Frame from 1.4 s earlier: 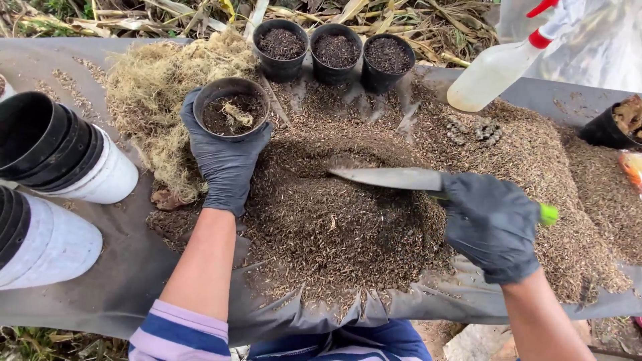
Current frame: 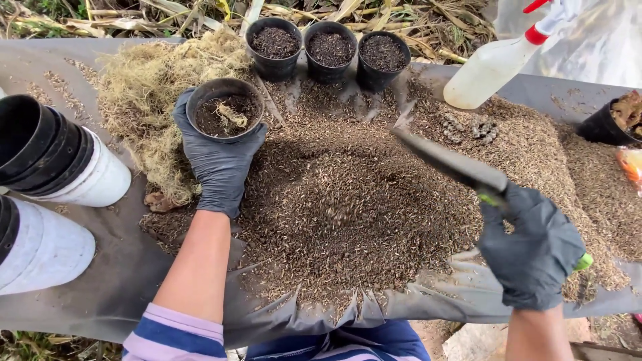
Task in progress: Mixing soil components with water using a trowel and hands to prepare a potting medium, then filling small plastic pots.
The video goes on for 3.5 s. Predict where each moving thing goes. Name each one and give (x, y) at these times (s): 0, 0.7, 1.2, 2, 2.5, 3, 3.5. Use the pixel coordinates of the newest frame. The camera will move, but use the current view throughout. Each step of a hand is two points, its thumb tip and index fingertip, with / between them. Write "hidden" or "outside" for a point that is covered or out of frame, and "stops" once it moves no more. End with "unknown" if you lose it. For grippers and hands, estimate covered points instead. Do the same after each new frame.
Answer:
metal trowel with green handle: (480, 176) (426, 133) (365, 117) (391, 174) (455, 208) (383, 197) (342, 230)
left hand: (265, 124)/(197, 88) (261, 119)/(191, 85) (253, 111)/(183, 85) (256, 113)/(186, 88) (245, 113)/(192, 91) (258, 122)/(192, 92) (243, 116)/(169, 91)
right hand: (485, 201)/(492, 186) (442, 154)/(443, 153) (379, 134)/(377, 126) (415, 184)/(426, 171) (472, 222)/(468, 207) (414, 218)/(403, 207) (365, 251)/(376, 238)

